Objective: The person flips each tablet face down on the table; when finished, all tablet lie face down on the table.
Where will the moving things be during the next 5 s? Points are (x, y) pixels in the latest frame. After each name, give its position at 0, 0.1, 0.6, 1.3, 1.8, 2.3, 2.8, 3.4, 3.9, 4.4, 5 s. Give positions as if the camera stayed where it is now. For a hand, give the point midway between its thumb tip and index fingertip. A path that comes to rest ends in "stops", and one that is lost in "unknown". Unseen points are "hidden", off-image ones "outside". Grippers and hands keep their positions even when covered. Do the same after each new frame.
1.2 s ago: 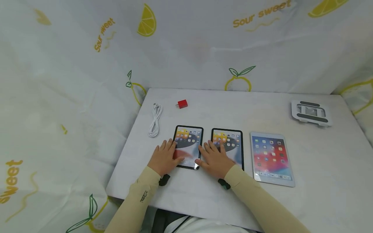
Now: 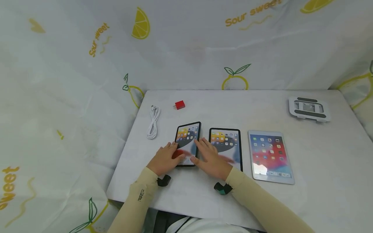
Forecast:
left hand: (185, 149) (188, 148) (196, 146) (174, 139) (170, 146) (179, 148) (191, 147) (207, 144) (216, 155) (217, 158) (218, 158)
right hand: (197, 149) (198, 148) (195, 148) (194, 156) (195, 160) (196, 162) (212, 157) (239, 150) (242, 153) (241, 155) (241, 150)

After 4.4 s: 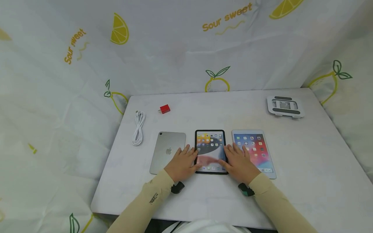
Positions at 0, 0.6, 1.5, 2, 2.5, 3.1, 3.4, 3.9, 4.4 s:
silver tablet with black bezel: (210, 151) (210, 151) (204, 145) (200, 154) (207, 155) stops
left hand: (204, 159) (205, 159) (205, 146) (191, 154) (200, 160) (200, 161) (200, 161) (200, 159) (207, 153)
right hand: (226, 155) (225, 150) (207, 151) (214, 160) (219, 160) (220, 160) (220, 160) (221, 158) (236, 152)

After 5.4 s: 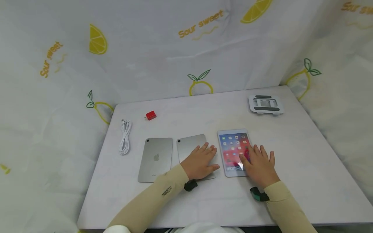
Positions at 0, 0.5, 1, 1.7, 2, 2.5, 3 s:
gold tablet with white bezel: (237, 152) (237, 152) (238, 152) (243, 150) (238, 150) (229, 151) (230, 154)
left hand: (222, 158) (228, 160) (231, 162) (247, 159) (245, 148) (228, 152) (221, 158)
right hand: (249, 152) (251, 153) (250, 152) (252, 147) (245, 148) (239, 151) (241, 157)

